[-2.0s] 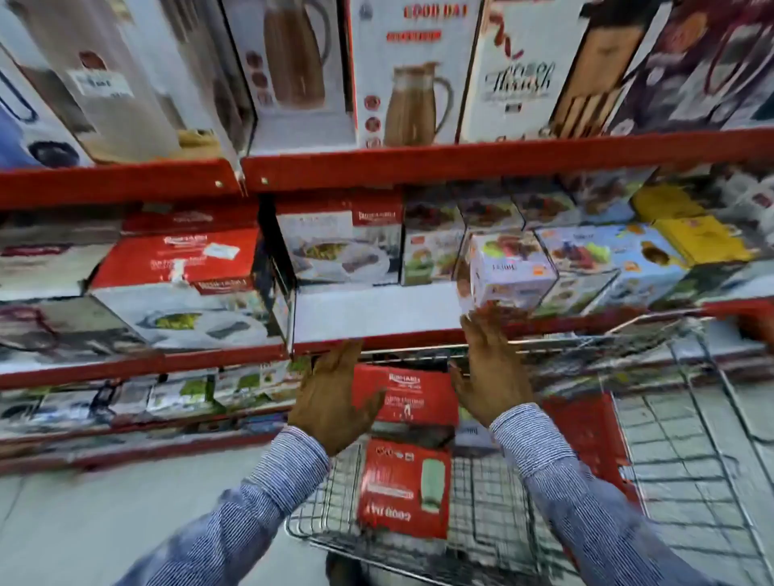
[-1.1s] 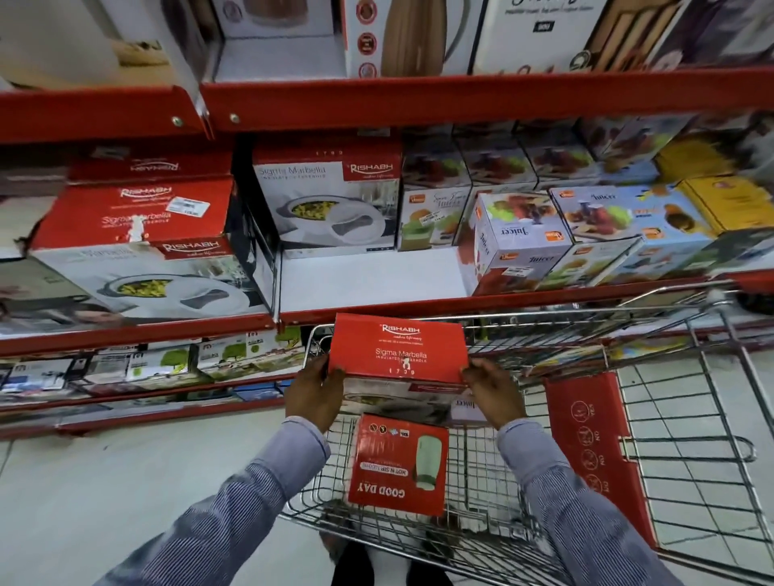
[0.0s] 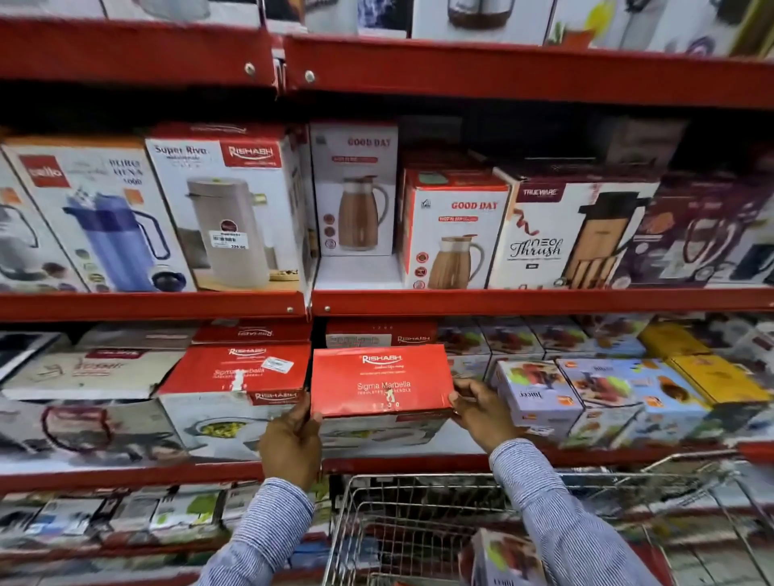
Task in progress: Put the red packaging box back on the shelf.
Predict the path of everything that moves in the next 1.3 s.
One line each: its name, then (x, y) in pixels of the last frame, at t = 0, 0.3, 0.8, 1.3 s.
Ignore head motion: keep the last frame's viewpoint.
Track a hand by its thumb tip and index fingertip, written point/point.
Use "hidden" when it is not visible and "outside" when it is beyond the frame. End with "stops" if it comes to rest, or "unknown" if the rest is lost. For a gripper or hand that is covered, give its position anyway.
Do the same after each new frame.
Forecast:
left hand: (317, 417)/(309, 396) (317, 415)/(310, 401) (341, 406)/(315, 373) (430, 497)/(417, 438)
right hand: (445, 395)/(442, 388) (440, 389)/(435, 384) (431, 395)/(435, 362) (489, 483)/(499, 427)

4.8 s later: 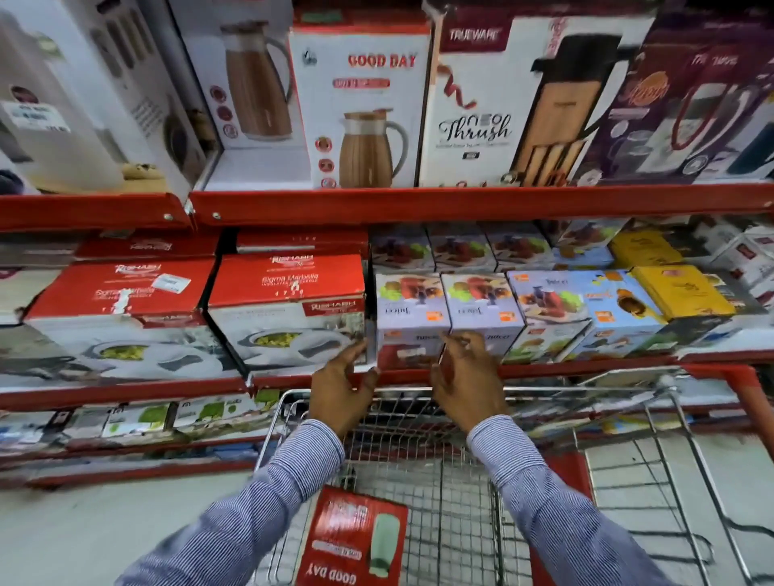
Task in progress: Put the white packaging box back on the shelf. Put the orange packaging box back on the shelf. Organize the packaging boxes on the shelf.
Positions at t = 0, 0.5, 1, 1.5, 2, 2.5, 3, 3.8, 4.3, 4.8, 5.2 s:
orange-topped Good Day flask box: (353, 541) (347, 549) (316, 469) outside outside outside (142, 29) (186, 56) (194, 63) (202, 67) (202, 67)
left hand: (376, 372)/(367, 342) (346, 534)/(322, 540) (289, 430)/(294, 436) outside/(22, 140) outside outside outside (152, 88)/(136, 75) (158, 95)/(130, 76) (179, 304)/(185, 291) (217, 340)/(203, 320)
right hand: (436, 370)/(442, 333) (392, 509)/(390, 551) (420, 413)/(400, 416) (308, 121)/(299, 95) outside outside outside (264, 9)/outside (270, 17)/outside (344, 230)/(352, 207) (350, 310)/(363, 291)

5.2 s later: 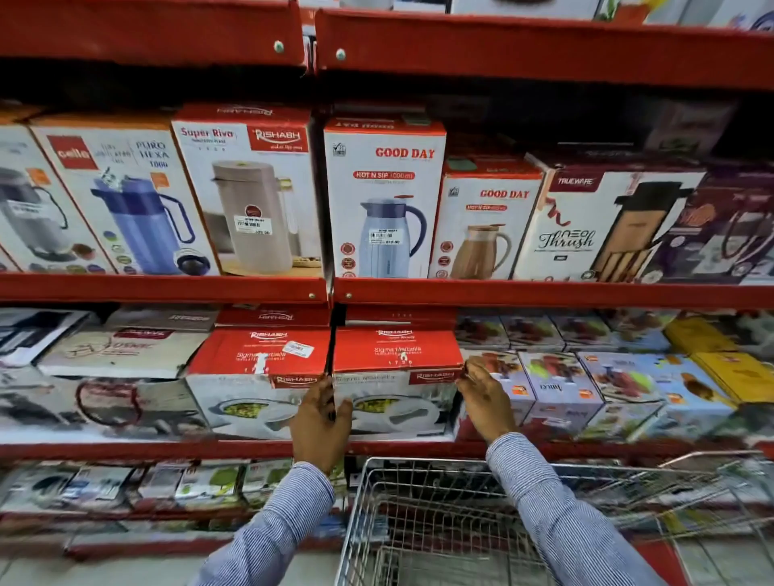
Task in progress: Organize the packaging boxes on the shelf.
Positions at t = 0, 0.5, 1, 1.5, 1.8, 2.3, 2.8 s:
left hand: (349, 402)/(332, 383) (352, 404)/(340, 378) (352, 403)/(342, 380) (367, 411)/(357, 401) (472, 446)/(474, 429) (497, 441)/(476, 416) (502, 437)/(476, 417)
right hand: (459, 381)/(463, 364) (462, 396)/(469, 370) (466, 401)/(470, 372) (502, 398)/(496, 373) (518, 390)/(525, 343) (521, 405)/(507, 345) (522, 411)/(507, 349)

